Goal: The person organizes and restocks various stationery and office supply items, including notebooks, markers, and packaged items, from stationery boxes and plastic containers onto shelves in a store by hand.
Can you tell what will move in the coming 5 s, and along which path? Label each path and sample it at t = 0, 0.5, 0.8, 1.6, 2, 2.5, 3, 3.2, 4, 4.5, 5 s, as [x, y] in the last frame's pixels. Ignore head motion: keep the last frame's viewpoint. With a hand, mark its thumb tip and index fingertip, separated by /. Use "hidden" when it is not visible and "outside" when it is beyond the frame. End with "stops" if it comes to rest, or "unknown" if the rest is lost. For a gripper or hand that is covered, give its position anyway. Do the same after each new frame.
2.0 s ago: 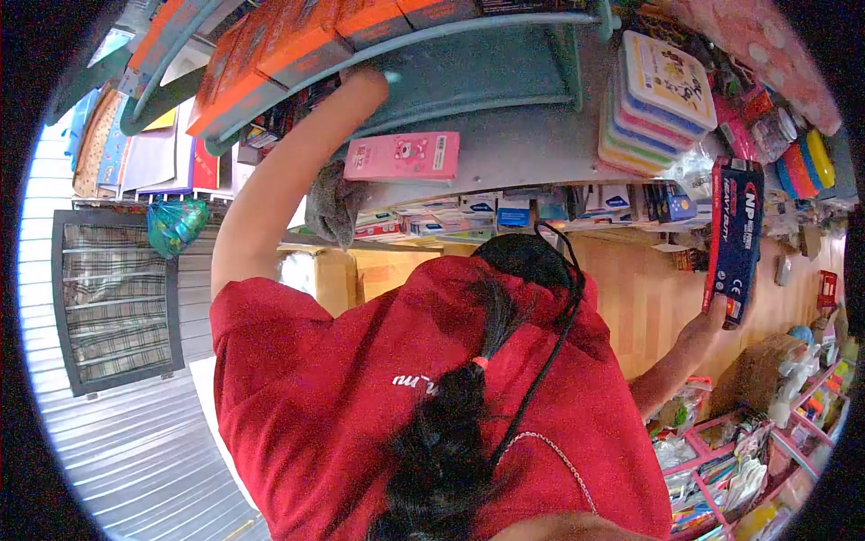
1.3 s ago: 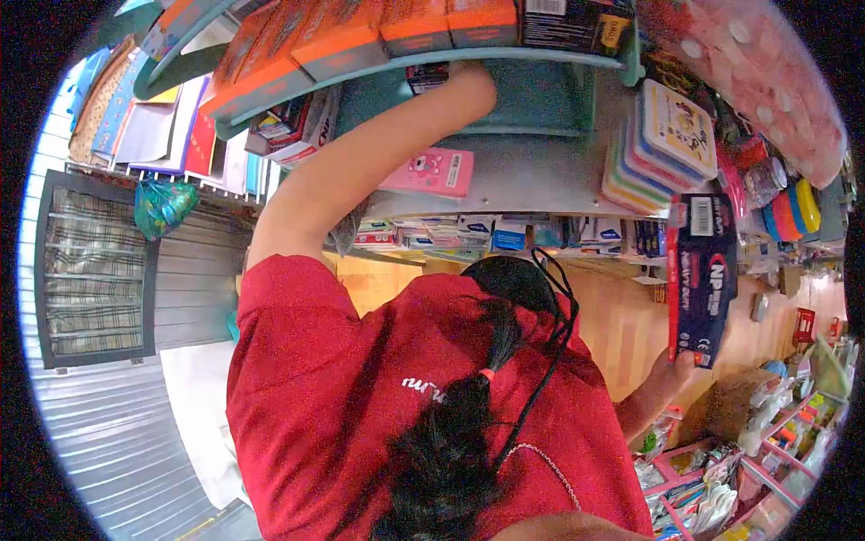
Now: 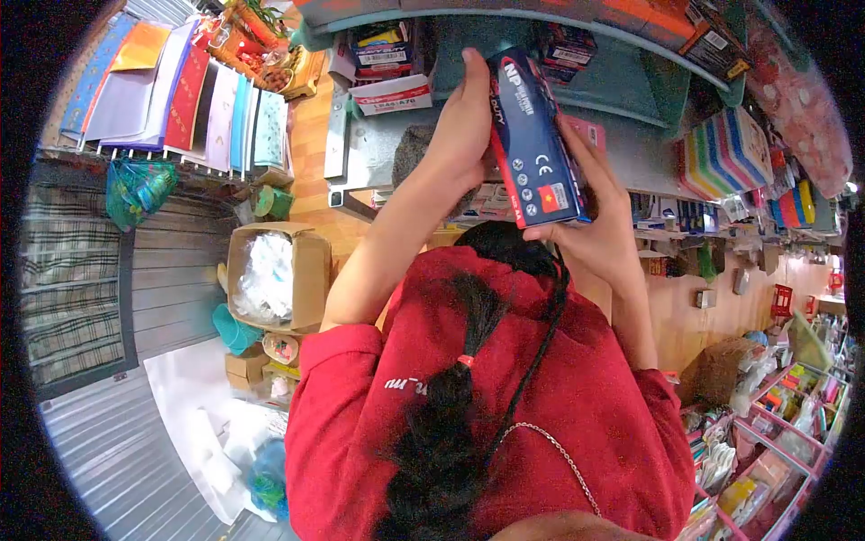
navy and red NP battery box: [537, 138] [533, 109] [514, 84] [462, 65] [468, 74] [455, 64] [455, 64] [461, 59] stops
small dark battery box: [566, 51] [566, 51] [566, 51] [566, 51] [566, 51] [566, 51] [566, 51] [566, 51] [562, 55] [517, 49] [511, 43]
left hand: [468, 48]/[526, 75] [492, 73]/[491, 56] [532, 103]/[487, 55] [432, 136]/[432, 116] [434, 144]/[436, 128] [424, 167]/[431, 151] [426, 156]/[432, 142] [430, 153]/[443, 138] [432, 141]/[442, 134] stops
right hand: [522, 237]/[562, 121] [545, 165]/[582, 85] [552, 100]/[552, 73] [455, 92]/[470, 45] [455, 96]/[464, 51] [448, 95]/[447, 52] [447, 89]/[448, 42] [502, 113]/[513, 55] [559, 62]/[564, 29] [517, 59]/[529, 36] [507, 69]/[506, 38]

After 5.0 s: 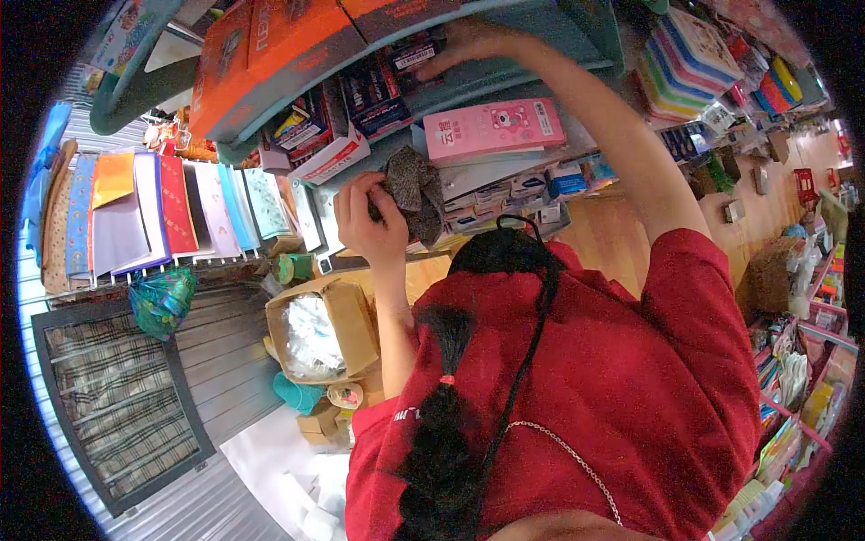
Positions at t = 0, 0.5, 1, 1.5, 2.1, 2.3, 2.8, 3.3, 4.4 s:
stack of colorful plastic containers: [685, 68] [685, 68] [685, 68] [685, 68] [685, 68] [682, 59] [678, 62] [681, 62] [755, 139]
left hand: [374, 187]/[378, 178] [373, 186]/[377, 177] [369, 195]/[362, 183] [657, 88]/[644, 69] [720, 96]/[712, 26] [718, 98]/[718, 32] [717, 91]/[709, 27] [719, 91]/[715, 30] [791, 154]/[804, 112]
right hand: [419, 87]/[412, 53] [426, 85]/[426, 47] [725, 189]/[699, 130] [784, 152]/[776, 130] [780, 144]/[771, 123] [779, 144]/[769, 123] [778, 145]/[766, 124] [780, 153]/[769, 131] [769, 185]/[767, 121]

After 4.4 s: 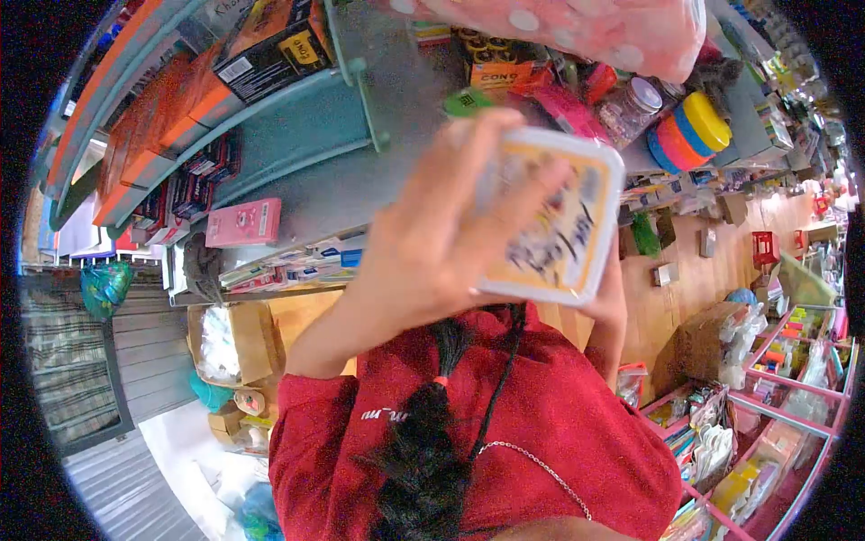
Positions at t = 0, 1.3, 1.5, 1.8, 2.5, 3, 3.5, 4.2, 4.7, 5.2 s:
stack of colorful plastic containers: [545, 216] [438, 73] [437, 77] [434, 116] [353, 154] [361, 136] [367, 139] [358, 148] [375, 131] [448, 97]
orange and black CONO cardboard box: [504, 62] [504, 62] [504, 62] [504, 62] [504, 62] [482, 50] [484, 53] [478, 79] [538, 153] [583, 205]
bunch of yellow batteries: [489, 47] [489, 47] [489, 47] [489, 47] [489, 47] hidden hidden [478, 67] [537, 138] [585, 190]
left hand: [523, 254]/[561, 166] [424, 218]/[434, 180] [421, 218]/[414, 158] [442, 192]/[333, 106] [376, 209]/[295, 169] [378, 194]/[291, 157] [388, 199]/[294, 159] [382, 198]/[289, 162] [417, 176]/[314, 152] [488, 141]/[380, 105]
right hand: [547, 286]/[586, 187] [385, 133]/[483, 72] [385, 136]/[486, 77] [397, 182]/[493, 103] [500, 82]/[523, 47] [503, 67]/[486, 43] [509, 70]/[496, 41] [533, 110]/[509, 78] [607, 196]/[576, 162] [628, 243]/[611, 218]

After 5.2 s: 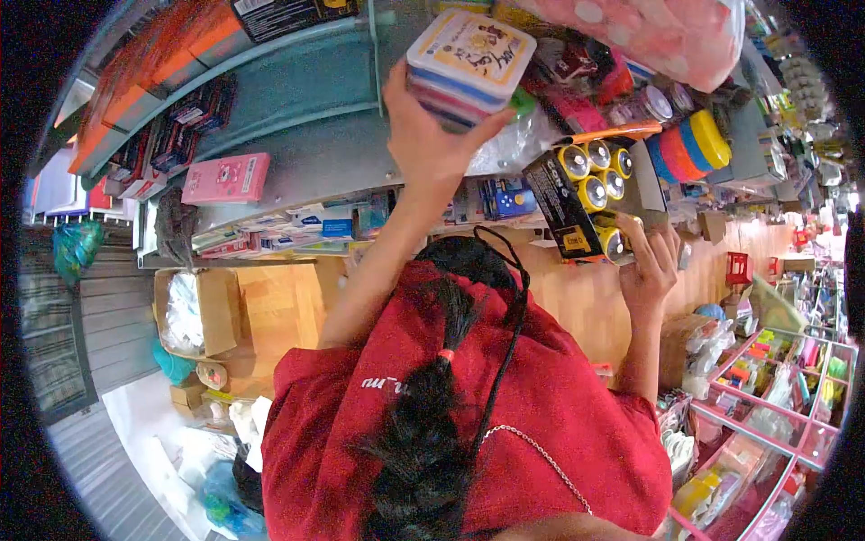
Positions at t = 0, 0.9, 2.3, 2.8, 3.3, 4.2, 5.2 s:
orange and black CONO cardboard box: [595, 197] [372, 231] [186, 161] [170, 159] [170, 166] [200, 144] [220, 141]
bunch of yellow batteries: [597, 183] [378, 252] [250, 170] [267, 150] [267, 151] [271, 152] [261, 137]
left hand: [507, 119]/[400, 64] [357, 327]/[342, 150] [252, 218]/[231, 143] [260, 202]/[226, 129] [258, 200]/[230, 132] [259, 207]/[212, 153] [234, 188]/[229, 176]
right hand: [630, 241]/[620, 214] [467, 268]/[420, 272] [280, 233]/[276, 80] [282, 195]/[295, 79] [273, 206]/[315, 78] [279, 209]/[319, 96] [281, 196]/[336, 105]

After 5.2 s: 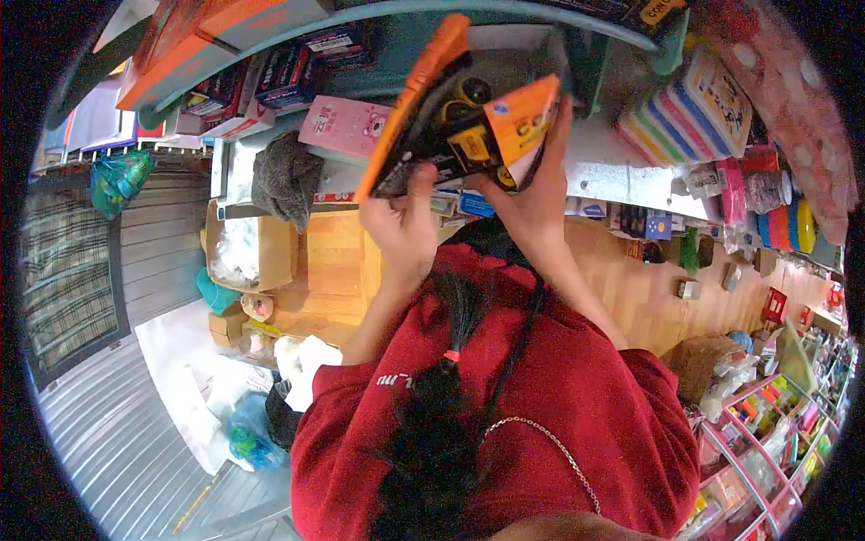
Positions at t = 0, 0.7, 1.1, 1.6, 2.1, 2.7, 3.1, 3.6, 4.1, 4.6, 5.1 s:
orange and black CONO cardboard box: [466, 115] [425, 117] [431, 125] [388, 119] [364, 122] [350, 134] [310, 168] [313, 179] [335, 264] [479, 331] [525, 335]
bunch of yellow batteries: [466, 105] [481, 161] [495, 150] [512, 138] [495, 137] [490, 130] [481, 127] [482, 130] [489, 140] stops
left hand: [430, 165]/[411, 143] [382, 158]/[376, 140] [387, 175]/[373, 152] [330, 174]/[332, 159] [308, 198]/[304, 175] [295, 222]/[298, 178] [292, 213]/[304, 177] [298, 214]/[307, 182] [281, 337]/[275, 285] [402, 377]/[354, 273] [445, 364]/[441, 261]
right hand: [469, 179]/[566, 102] [452, 166]/[569, 90] [457, 166]/[557, 85] [457, 160]/[553, 87] [452, 167]/[501, 89] [453, 164]/[484, 95] [456, 163]/[471, 101] [454, 180]/[515, 93] [550, 316]/[635, 171] [529, 367]/[550, 229] [544, 371]/[621, 273]

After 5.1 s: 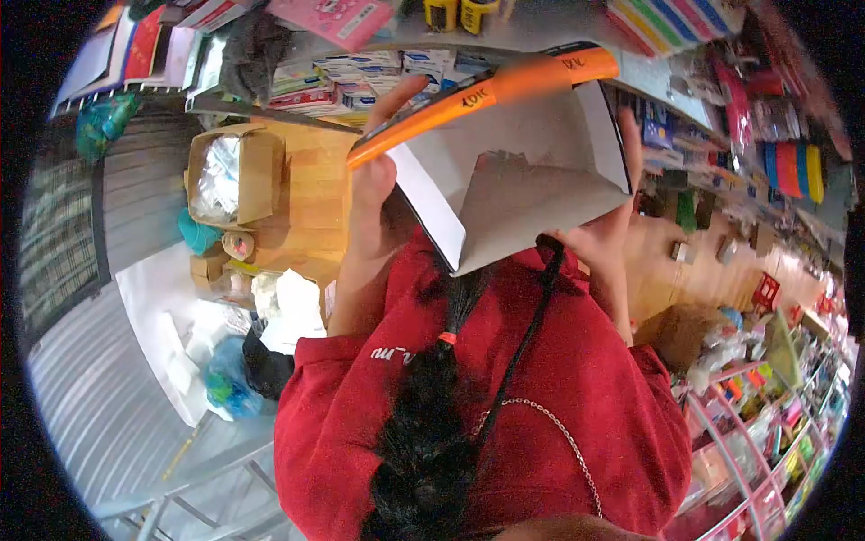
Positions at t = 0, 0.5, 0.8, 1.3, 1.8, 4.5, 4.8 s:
orange and black CONO cardboard box: [497, 162] [590, 178] [642, 157] [625, 112] outside outside outside
left hand: [376, 158]/[396, 82] [539, 166]/[534, 99] [619, 153]/[594, 95] [582, 136]/[516, 82] outside outside outside
right hand: [528, 235]/[618, 111] [679, 230]/[633, 172] [701, 205]/[653, 158] [692, 134]/[671, 82] outside outside outside

